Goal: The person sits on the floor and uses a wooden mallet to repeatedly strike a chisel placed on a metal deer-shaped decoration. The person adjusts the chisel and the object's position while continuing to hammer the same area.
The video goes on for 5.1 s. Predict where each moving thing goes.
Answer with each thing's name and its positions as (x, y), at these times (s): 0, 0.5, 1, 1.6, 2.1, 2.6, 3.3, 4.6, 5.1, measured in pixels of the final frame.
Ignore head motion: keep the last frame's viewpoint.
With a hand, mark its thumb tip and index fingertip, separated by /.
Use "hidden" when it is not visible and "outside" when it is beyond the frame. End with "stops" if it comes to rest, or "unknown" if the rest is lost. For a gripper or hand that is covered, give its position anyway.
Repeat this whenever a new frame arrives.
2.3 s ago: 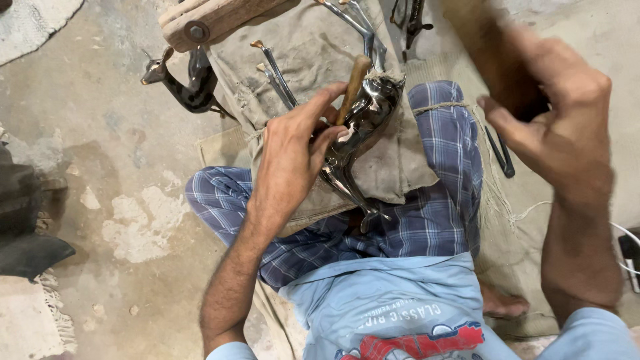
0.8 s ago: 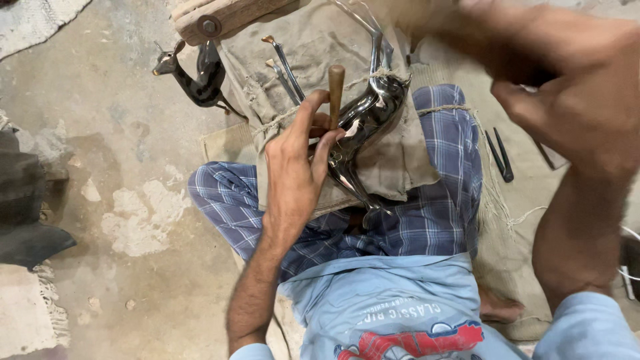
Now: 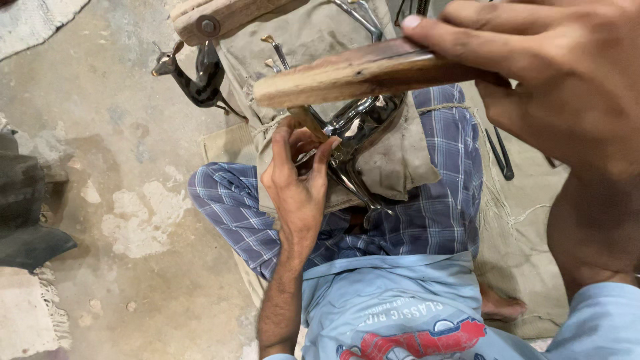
flat wooden mallet: (385, 68) (430, 65) (442, 52) (516, 65) (487, 122) (521, 53) (450, 82) (473, 118) (462, 135)
wooden-handled chisel: (310, 122) (331, 101) (339, 101) (369, 105) (388, 125) (346, 102) (339, 111) (386, 128) (381, 130)
left hand: (332, 143)/(294, 115) (337, 135)/(322, 95) (338, 138)/(330, 95) (356, 139)/(363, 96) (340, 147)/(382, 111) (344, 137)/(338, 96) (341, 139)/(330, 98) (357, 153)/(385, 112) (352, 151)/(380, 119)
right hand: (470, 59)/(431, 17) (505, 78)/(462, 36) (519, 72)/(493, 14) (504, 113)/(508, 63) (475, 150)/(502, 114) (504, 88)/(512, 32) (507, 107)/(484, 57) (479, 161)/(498, 119) (469, 181)/(487, 131)

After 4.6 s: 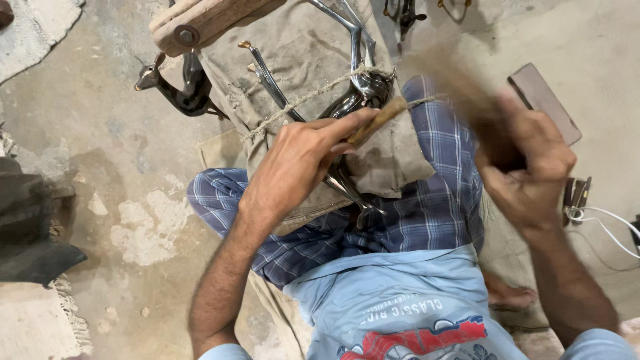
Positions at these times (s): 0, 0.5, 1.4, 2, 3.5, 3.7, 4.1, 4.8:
flat wooden mallet: (470, 105) (460, 123) (486, 62) (409, 36) (452, 146) (454, 163) (496, 194) (457, 188)
wooden-handled chisel: (376, 123) (373, 125) (353, 116) (321, 116) (387, 132) (392, 143) (396, 163) (395, 161)
left hand: (349, 151)/(374, 107) (344, 149)/(370, 114) (340, 147)/(343, 102) (328, 146)/(310, 109) (352, 150)/(384, 119) (356, 148)/(388, 126) (368, 162)/(391, 150) (350, 161)/(389, 144)
right hand: (479, 150)/(497, 105) (471, 170)/(486, 118) (475, 114)/(488, 51) (475, 79)/(435, 33) (461, 203)/(482, 146) (450, 214)/(471, 175) (434, 225)/(474, 199) (431, 220)/(455, 198)

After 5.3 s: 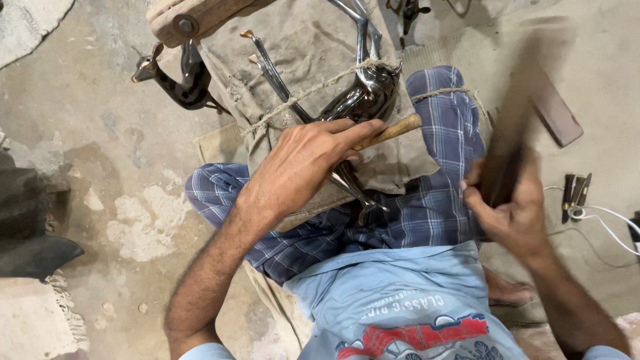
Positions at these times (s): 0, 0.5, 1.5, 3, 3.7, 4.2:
flat wooden mallet: (515, 120) (503, 48) (408, 37) (496, 87) (492, 114) (487, 139)
wooden-handled chisel: (387, 133) (357, 108) (312, 113) (381, 116) (383, 130) (390, 142)
left hand: (347, 153)/(376, 119) (342, 144)/(347, 101) (333, 146)/(304, 111) (359, 151)/(371, 110) (354, 159)/(375, 116) (346, 159)/(381, 126)
right hand: (465, 183)/(495, 153) (470, 105)/(500, 37) (471, 48)/(435, 4) (475, 154)/(499, 107) (481, 162)/(513, 117) (485, 171)/(502, 131)

